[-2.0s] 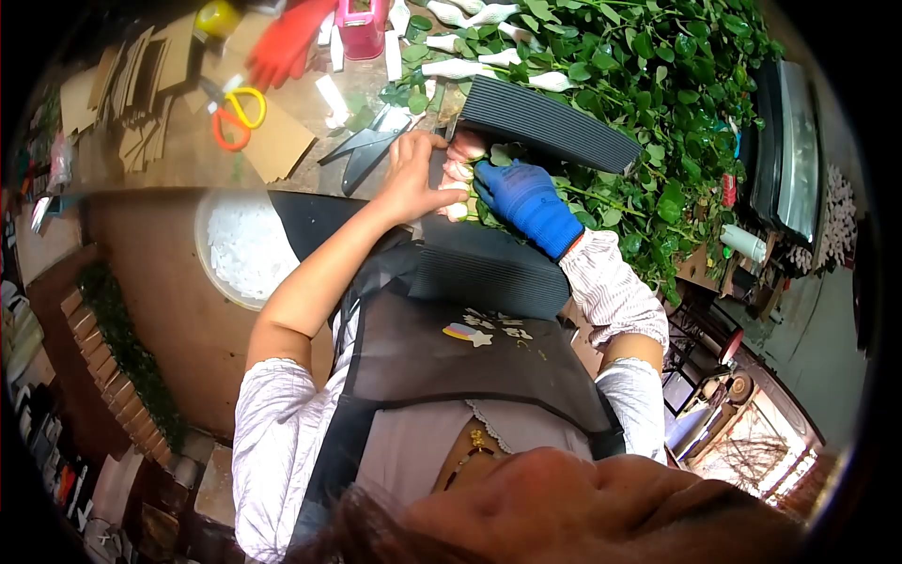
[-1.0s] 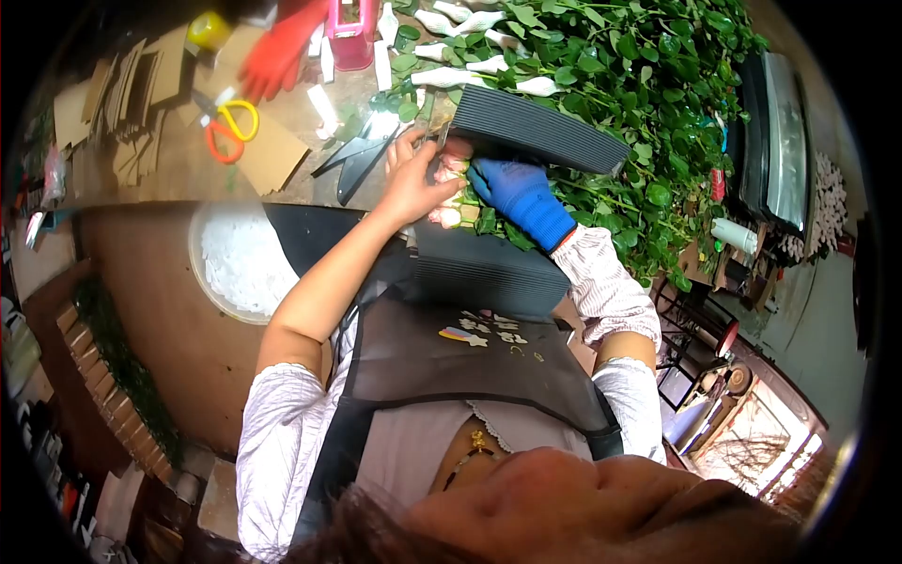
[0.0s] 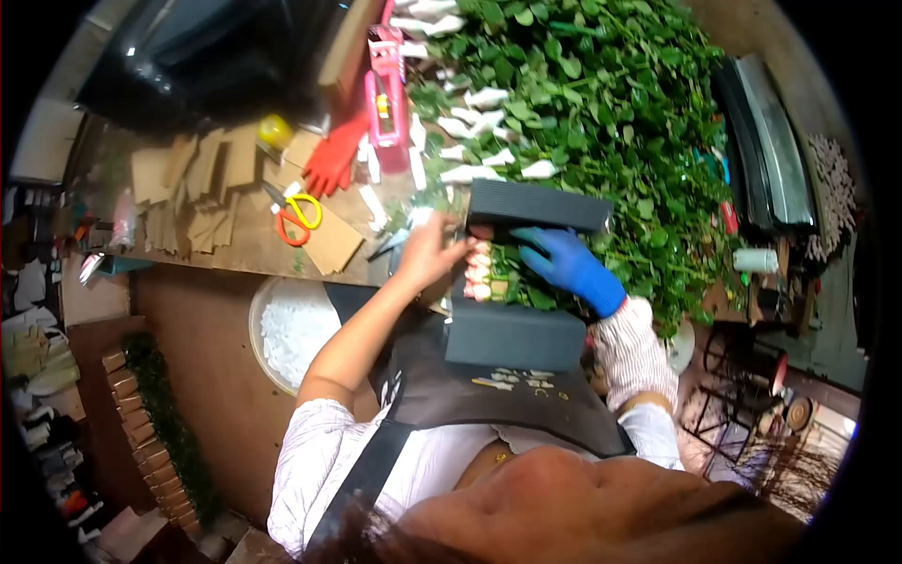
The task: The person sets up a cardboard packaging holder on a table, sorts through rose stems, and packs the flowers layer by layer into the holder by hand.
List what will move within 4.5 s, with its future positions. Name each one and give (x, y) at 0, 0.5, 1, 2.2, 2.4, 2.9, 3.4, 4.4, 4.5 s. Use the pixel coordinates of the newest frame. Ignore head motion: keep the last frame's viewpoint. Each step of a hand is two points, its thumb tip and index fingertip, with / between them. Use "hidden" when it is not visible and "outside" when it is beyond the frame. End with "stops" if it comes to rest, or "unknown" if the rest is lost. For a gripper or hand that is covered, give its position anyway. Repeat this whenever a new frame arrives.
black corrugated wrapping sheet: hidden hidden (489, 189) (576, 201) (514, 206) (528, 185) (525, 182) (540, 196) (540, 196)
brown cardboard rectangle: (334, 243) (334, 243) (334, 243) (334, 243) (334, 243) (321, 250) (386, 261) (515, 260) (519, 260)
left hand: (463, 235)/(443, 213) outside (504, 288)/(499, 261) (502, 290)/(512, 251) (505, 292)/(516, 246) (508, 292)/(515, 245) (496, 293)/(507, 243) (495, 284)/(498, 274) (498, 284)/(499, 275)
right hand: (525, 256)/(516, 232) (552, 278)/(544, 252) (555, 227)/(554, 228) (532, 262)/(531, 222) (510, 228)/(507, 196) (335, 252)/(333, 203) (422, 265)/(426, 243) (608, 202)/(611, 177) (598, 179)/(604, 145)

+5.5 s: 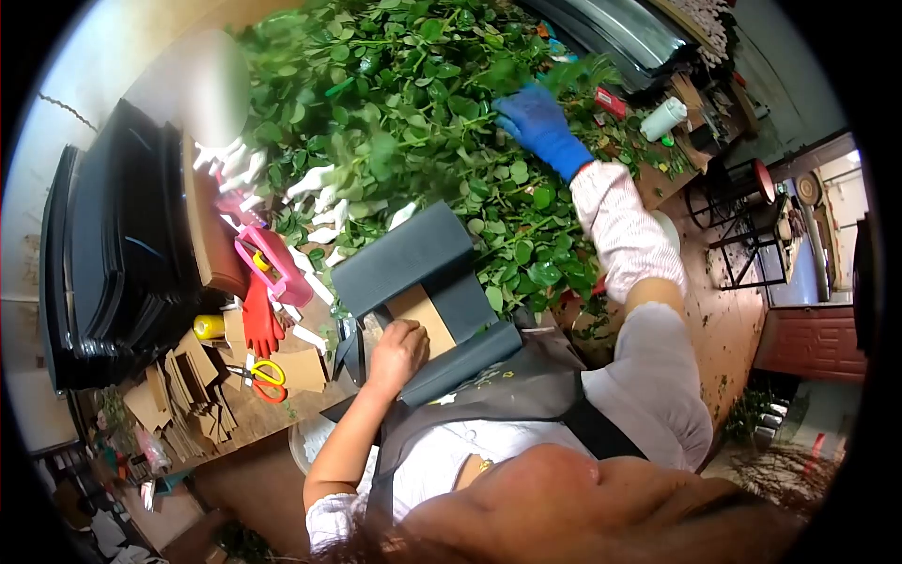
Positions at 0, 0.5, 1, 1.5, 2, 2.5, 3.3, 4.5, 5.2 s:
long-stemmed rose: (472, 141) (507, 285) (504, 302) (508, 294) (519, 301) hidden hidden hidden hidden
long-stemmed rose: hidden hidden (475, 135) (541, 138) (509, 275) (499, 287) hidden hidden hidden
long-stemmed rose: hidden hidden hidden hidden hidden (463, 134) (496, 280) (500, 288) hidden
long-stemmed rose: hidden hidden hidden hidden hidden hidden hidden (447, 111) (505, 254)
left hand: (425, 341)/(424, 330) (435, 361)/(403, 313) (431, 356)/(427, 338) (430, 359)/(431, 340) (430, 360)/(425, 328) (416, 349)/(424, 330) (420, 344)/(413, 312) (417, 327)/(413, 317) (414, 329)/(388, 305)
right hand: (506, 118)/(499, 103) (582, 257)/(566, 253) (484, 116)/(482, 107) (657, 145)/(646, 130) (590, 237)/(576, 227) (480, 129)/(476, 124) (528, 256)/(524, 251) (491, 94)/(462, 84) (553, 245)/(522, 236)

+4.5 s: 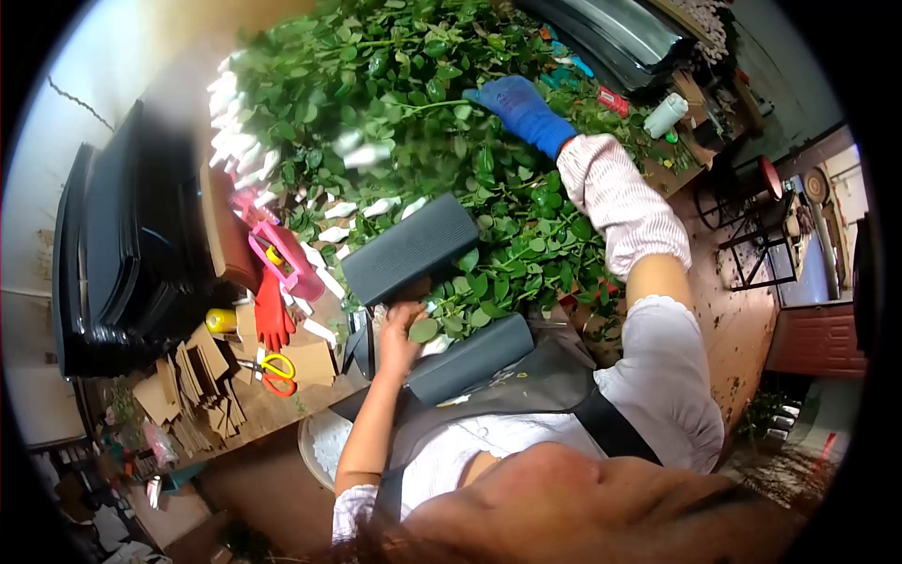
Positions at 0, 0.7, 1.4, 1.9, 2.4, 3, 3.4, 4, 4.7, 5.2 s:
long-stemmed rose: (451, 107) (512, 247) (503, 263) hidden hidden hidden hidden hidden hidden hidden
bunch of leafy roses: hidden hidden hidden (341, 72) (344, 72) (411, 138) (409, 146) (447, 161) (438, 178) (434, 181)
left hand: (425, 318)/(422, 309) (422, 320)/(397, 297) (423, 320)/(407, 296) stops
right hand: (493, 91)/(465, 82) (558, 237)/(528, 229) (471, 151)/(458, 145) (361, 65)/(343, 46) (371, 48)/(351, 48) (437, 149)/(429, 137) (422, 108)/(406, 94) (496, 145)/(472, 135) (469, 203)/(469, 197) (482, 214)/(479, 207)

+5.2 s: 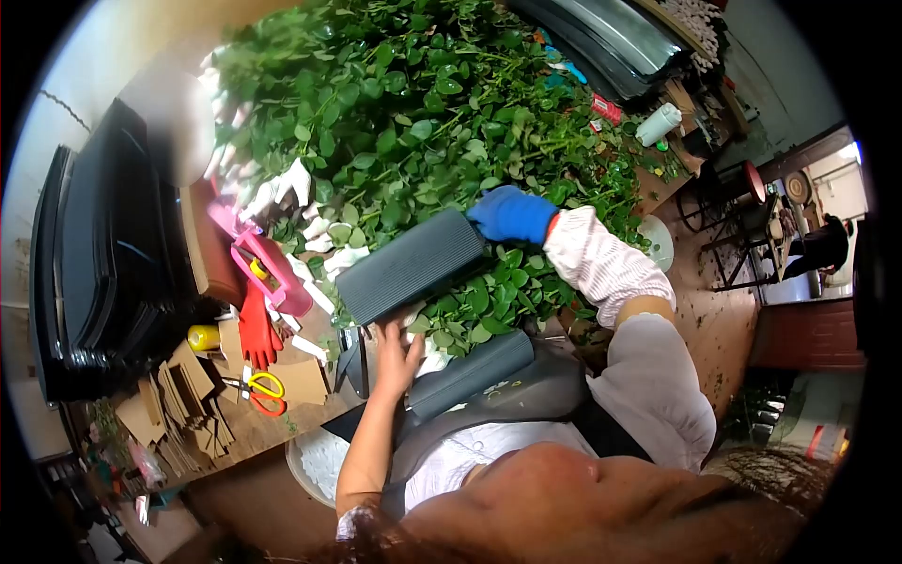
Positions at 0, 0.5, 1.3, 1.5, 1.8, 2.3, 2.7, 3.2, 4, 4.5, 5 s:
long-stemmed rose: (458, 211) (414, 160) (483, 289) (468, 292) (457, 290) (461, 285) (462, 282) (457, 289) (449, 300) stops
white mesh bud sleeves: hidden hidden (410, 312) (410, 312) (402, 319) (380, 340) (383, 338) (396, 347) (371, 403) (392, 402) hidden
left hand: (421, 337)/(402, 312) (418, 336)/(399, 314) (419, 334)/(401, 318) (421, 335)/(403, 320) (399, 323)/(392, 330) (385, 333)/(384, 343) (376, 329)/(386, 340) (400, 341)/(399, 350) (373, 380)/(371, 385) (392, 381)/(392, 389) (424, 369)/(374, 340)
right hand: (480, 227)/(477, 219) (434, 162)/(417, 155) (513, 280)/(491, 258) (452, 306)/(454, 287) (444, 300)/(457, 290) (444, 304)/(455, 289) (444, 300)/(451, 293) (442, 319)/(452, 299) (447, 330)/(442, 302) (454, 352)/(457, 340) (452, 347)/(456, 341)

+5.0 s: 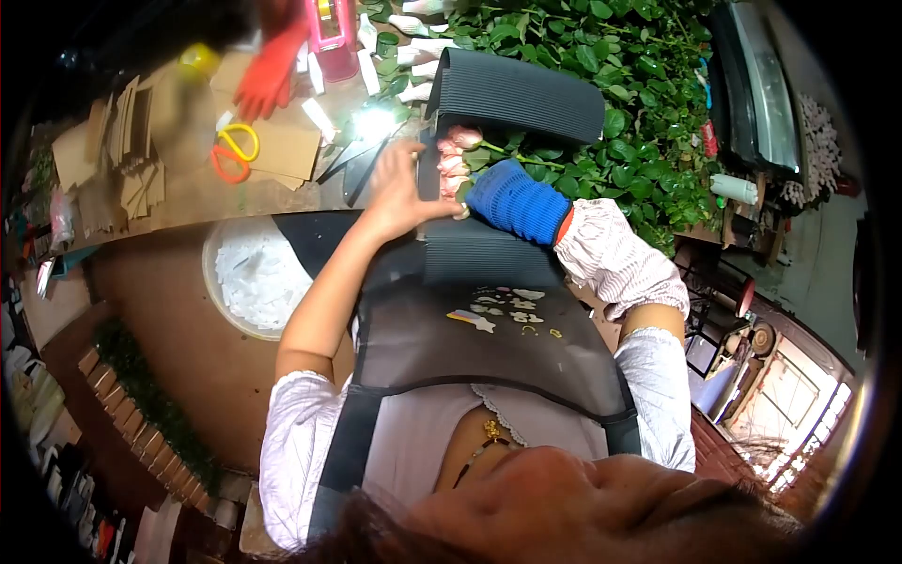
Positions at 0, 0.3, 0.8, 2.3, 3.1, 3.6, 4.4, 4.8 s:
black corrugated wrapping sheet: (517, 100) (517, 100) (517, 100) (517, 100) (525, 183) (497, 220) (451, 238) (461, 241)
left hand: (448, 208)/(411, 147) (458, 220)/(435, 147) (460, 194)/(444, 154) (462, 166)/(452, 144) (457, 164)/(452, 135) (497, 213)/(518, 159) (496, 183)/(506, 142) (493, 203)/(501, 151)
right hand: (483, 205)/(487, 203) (480, 193)/(486, 183) (488, 179)/(491, 173) (475, 160)/(469, 146) (591, 183)/(577, 147) (516, 217)/(510, 178) (289, 166)/(274, 132) (339, 157)/(334, 121)

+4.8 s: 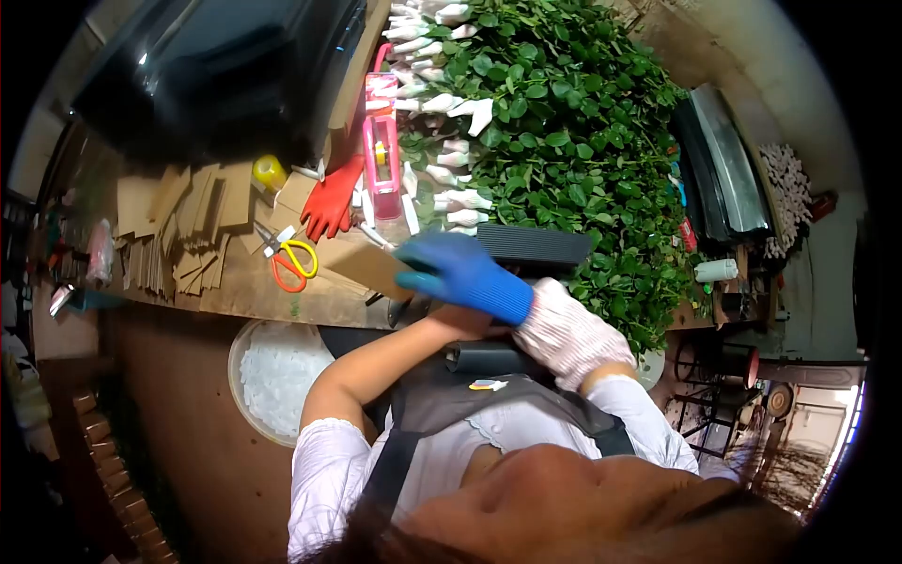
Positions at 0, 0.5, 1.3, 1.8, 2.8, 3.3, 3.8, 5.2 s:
black corrugated wrapping sheet: (486, 355) (531, 329) stops
brown cardboard rectangle: (369, 268) (497, 298) (494, 309) (491, 303) (498, 312) (509, 294) (515, 290) (515, 290)
long-stemmed rose: hidden hidden hidden hidden hidden (615, 184) (572, 328) (587, 332)
left hand: (510, 324)/(515, 282) (414, 215)/(416, 203) (372, 84)/(353, 81) (405, 252)/(411, 241) (495, 326)/(510, 285) (497, 321)/(511, 302) (494, 338)/(507, 285) (496, 336)/(499, 321)
right hand: (406, 281)/(403, 254) (508, 310)/(518, 318) (505, 312)/(514, 315) (502, 313)/(513, 306) (563, 211)/(556, 192) (645, 190)/(643, 170) (621, 332)/(612, 320) (609, 197)/(603, 175)

